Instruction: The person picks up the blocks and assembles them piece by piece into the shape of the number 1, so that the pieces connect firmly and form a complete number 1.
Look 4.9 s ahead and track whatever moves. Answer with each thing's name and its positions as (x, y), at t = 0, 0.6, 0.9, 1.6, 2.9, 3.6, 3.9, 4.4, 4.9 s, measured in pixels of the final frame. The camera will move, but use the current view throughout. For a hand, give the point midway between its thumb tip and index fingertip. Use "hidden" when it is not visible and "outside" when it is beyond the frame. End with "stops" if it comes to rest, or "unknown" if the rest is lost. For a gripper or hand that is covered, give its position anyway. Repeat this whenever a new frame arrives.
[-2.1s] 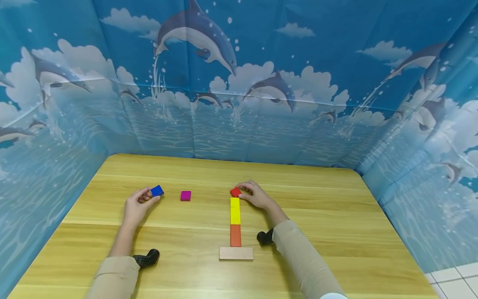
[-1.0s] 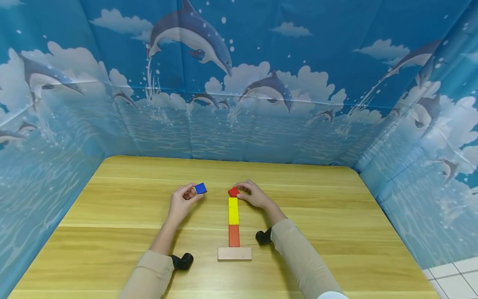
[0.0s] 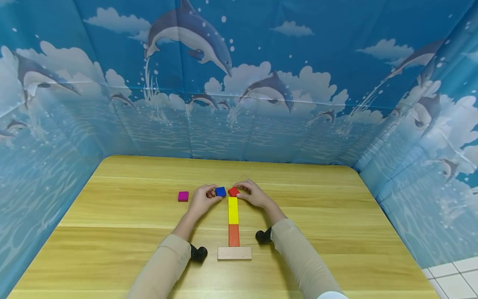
left hand: (227, 193) (230, 194) (232, 195) (230, 195) (230, 195) (228, 194) (221, 193) (207, 192) (196, 194)

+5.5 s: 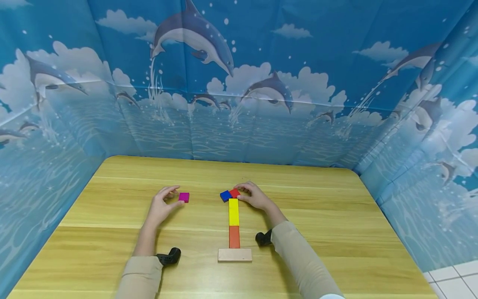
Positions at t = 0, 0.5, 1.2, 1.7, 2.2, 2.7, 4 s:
magenta square block: (184, 198) (184, 198) (184, 198) (185, 197) (188, 194) (198, 194) (217, 200)
left hand: (190, 194) (190, 196) (191, 197) (190, 197) (194, 195) (204, 195) (224, 201)

